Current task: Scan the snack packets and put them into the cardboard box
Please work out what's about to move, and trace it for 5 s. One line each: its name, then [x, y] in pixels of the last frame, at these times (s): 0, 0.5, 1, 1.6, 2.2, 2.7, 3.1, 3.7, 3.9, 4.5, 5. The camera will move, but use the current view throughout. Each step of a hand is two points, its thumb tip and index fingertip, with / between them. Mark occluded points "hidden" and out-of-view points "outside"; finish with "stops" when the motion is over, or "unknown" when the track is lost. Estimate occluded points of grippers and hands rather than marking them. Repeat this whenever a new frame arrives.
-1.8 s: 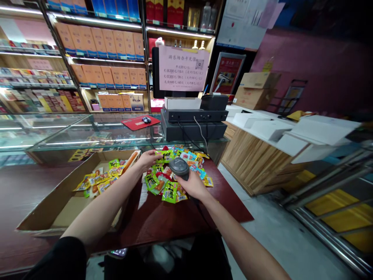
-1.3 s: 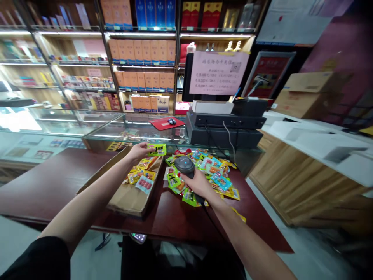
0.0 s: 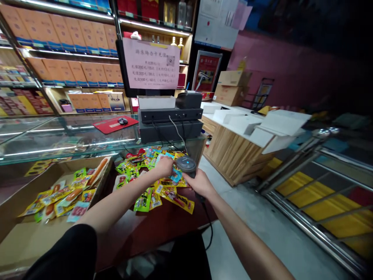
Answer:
gray handheld barcode scanner: [186, 166] [183, 168] [150, 173] [138, 171] [138, 170] [139, 169] [115, 174] [143, 166] [163, 166] [168, 174] [150, 161]
blue snack packet: [174, 174] [169, 173] [130, 165] [124, 162] [125, 164] [123, 160] [70, 183] [29, 228] [10, 248] stops
green snack packet: [143, 200] [143, 200] [143, 200] [143, 200] [143, 200] [143, 200] [143, 200] [143, 200] [143, 200] [144, 202] [133, 152]
left hand: [175, 175]/[175, 168] [168, 176]/[168, 171] [130, 164]/[127, 161] [122, 163]/[118, 160] [122, 164]/[118, 161] [119, 160]/[114, 158] [58, 182]/[57, 179] [120, 167]/[119, 168] [148, 169]/[148, 169] [145, 196]/[146, 189] [129, 151]/[128, 150]
right hand: [183, 173]/[183, 171] [179, 175]/[180, 172] [145, 182]/[149, 182] [133, 181]/[138, 183] [134, 180]/[137, 178] [133, 180]/[137, 179] [111, 186]/[116, 183] [138, 178]/[141, 174] [159, 177]/[161, 174] [164, 182]/[168, 179] [145, 171]/[148, 166]

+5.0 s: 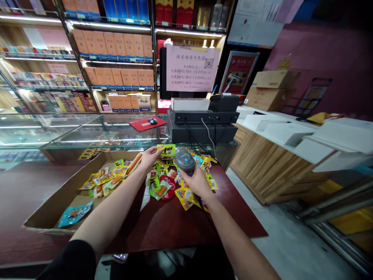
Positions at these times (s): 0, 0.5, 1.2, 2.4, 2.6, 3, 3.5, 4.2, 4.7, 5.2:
gray handheld barcode scanner: [185, 161] [175, 158] [175, 159] [180, 155] [189, 148] [208, 139] [211, 138] [192, 149] [182, 157] [180, 158]
green snack packet: [166, 151] [161, 149] [162, 150] [104, 192] stops
green snack packet: hidden hidden hidden hidden hidden [201, 165] [201, 164] [175, 150] [163, 145] [164, 147]
left hand: [165, 149]/[162, 149] [159, 148]/[157, 147] [160, 148]/[158, 147] [116, 150]/[120, 153] [154, 144]/[155, 148] [191, 150]/[189, 153] [199, 177]/[202, 169] [172, 150]/[168, 150] [159, 145]/[156, 145] [161, 147]/[158, 147]
right hand: [180, 170]/[181, 166] [174, 166]/[173, 162] [175, 168]/[174, 163] [177, 164]/[178, 160] [186, 157]/[186, 154] [204, 147]/[203, 148] [208, 146]/[206, 143] [190, 157]/[188, 152] [181, 166]/[177, 159] [180, 167]/[176, 161]

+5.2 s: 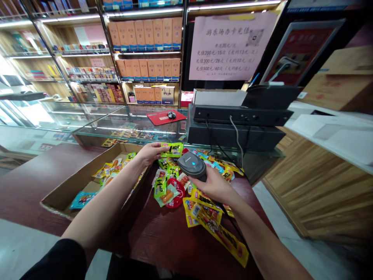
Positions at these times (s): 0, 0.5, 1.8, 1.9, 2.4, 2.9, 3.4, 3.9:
gray handheld barcode scanner: [192, 166] [193, 166] [203, 159] [204, 159] [215, 155] [211, 156] [188, 170] [184, 174]
green snack packet: [173, 150] [173, 151] hidden hidden [128, 178] [128, 178] hidden hidden
green snack packet: [198, 181] [198, 181] [198, 181] [198, 181] [198, 181] [183, 169] [167, 157] [163, 159]
left hand: [171, 148]/[169, 147] [171, 149]/[169, 148] [158, 149]/[157, 150] [163, 150]/[162, 151] [204, 175]/[201, 171] unknown
right hand: [190, 177]/[187, 167] [190, 177]/[187, 167] [199, 171]/[198, 164] [200, 170]/[199, 162] [211, 166]/[209, 160] [207, 169]/[205, 162] [186, 182]/[184, 172] [181, 186]/[179, 175]

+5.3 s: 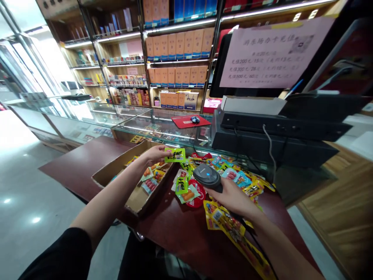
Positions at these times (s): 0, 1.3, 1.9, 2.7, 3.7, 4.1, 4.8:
gray handheld barcode scanner: [208, 177] [226, 168] [224, 169] [214, 174] [213, 175] [211, 174] [228, 168]
green snack packet: [175, 156] [147, 170] hidden hidden hidden hidden hidden
green snack packet: [182, 185] [182, 186] [198, 163] [193, 157] [184, 152] [145, 172] hidden
left hand: [175, 155]/[170, 152] [181, 180]/[189, 183] [197, 162]/[193, 160] [190, 157]/[189, 154] [181, 151]/[179, 149] [149, 146]/[148, 148] [208, 185]/[203, 182]
right hand: [205, 188]/[202, 179] [222, 179]/[218, 170] [221, 180]/[218, 170] [210, 184]/[206, 176] [211, 186]/[207, 179] [208, 186]/[206, 180] [225, 179]/[222, 170]

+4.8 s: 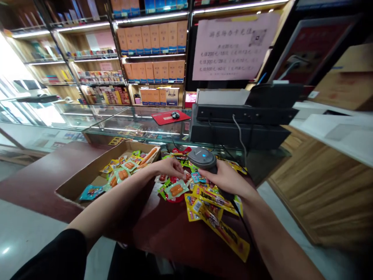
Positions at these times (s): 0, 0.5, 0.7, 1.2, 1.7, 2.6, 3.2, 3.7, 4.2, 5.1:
gray handheld barcode scanner: [202, 159] [203, 159] [202, 159] [197, 162] [191, 166] [191, 166] [191, 165] [202, 158] [205, 157] [199, 161]
green snack packet: [177, 190] [180, 188] [179, 187] [176, 160] [170, 151] [162, 150] [129, 180] hidden hidden hidden
left hand: [186, 179]/[183, 176] [177, 205]/[189, 178] [172, 202]/[185, 181] [177, 166]/[177, 159] [170, 153]/[167, 150] [161, 150]/[159, 148] [129, 150]/[130, 150] [183, 155]/[182, 155] [179, 170]/[183, 166] [176, 159]/[173, 155]
right hand: [200, 170]/[197, 161] [200, 170]/[197, 161] [199, 171]/[197, 162] [195, 174]/[192, 165] [188, 177]/[185, 169] [187, 177]/[186, 171] [187, 178]/[189, 175] [199, 169]/[197, 160] [202, 168]/[200, 160] [197, 172]/[193, 164]

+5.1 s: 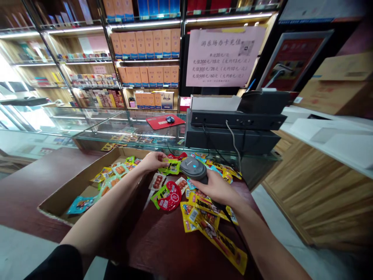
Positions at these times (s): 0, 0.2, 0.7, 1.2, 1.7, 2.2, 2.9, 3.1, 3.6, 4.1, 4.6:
gray handheld barcode scanner: [194, 169] [191, 171] [189, 173] [189, 173] [188, 173] [191, 170] [201, 164] [200, 165] [199, 166] [191, 171] [189, 173]
green snack packet: [170, 166] [167, 160] [166, 159] [166, 160] [122, 157] hidden hidden hidden hidden hidden hidden
small yellow snack packet: hidden hidden hidden hidden hidden hidden [174, 170] [173, 170] [173, 167] [167, 163] [168, 164]
left hand: [171, 166]/[168, 162] [167, 159]/[164, 156] [163, 160]/[163, 155] [163, 161]/[162, 155] [120, 158]/[119, 153] [111, 161]/[111, 159] [177, 168]/[173, 166] [175, 176]/[172, 172] [176, 170]/[171, 167] [164, 168]/[166, 158] [167, 166]/[166, 163]
right hand: [191, 181]/[188, 172] [188, 182]/[186, 173] [187, 185]/[184, 179] [186, 185]/[183, 176] [184, 185]/[187, 184] [186, 184]/[192, 186] [198, 176]/[196, 169] [197, 177]/[195, 168] [196, 178]/[193, 170] [189, 182]/[189, 177] [186, 185]/[184, 177]

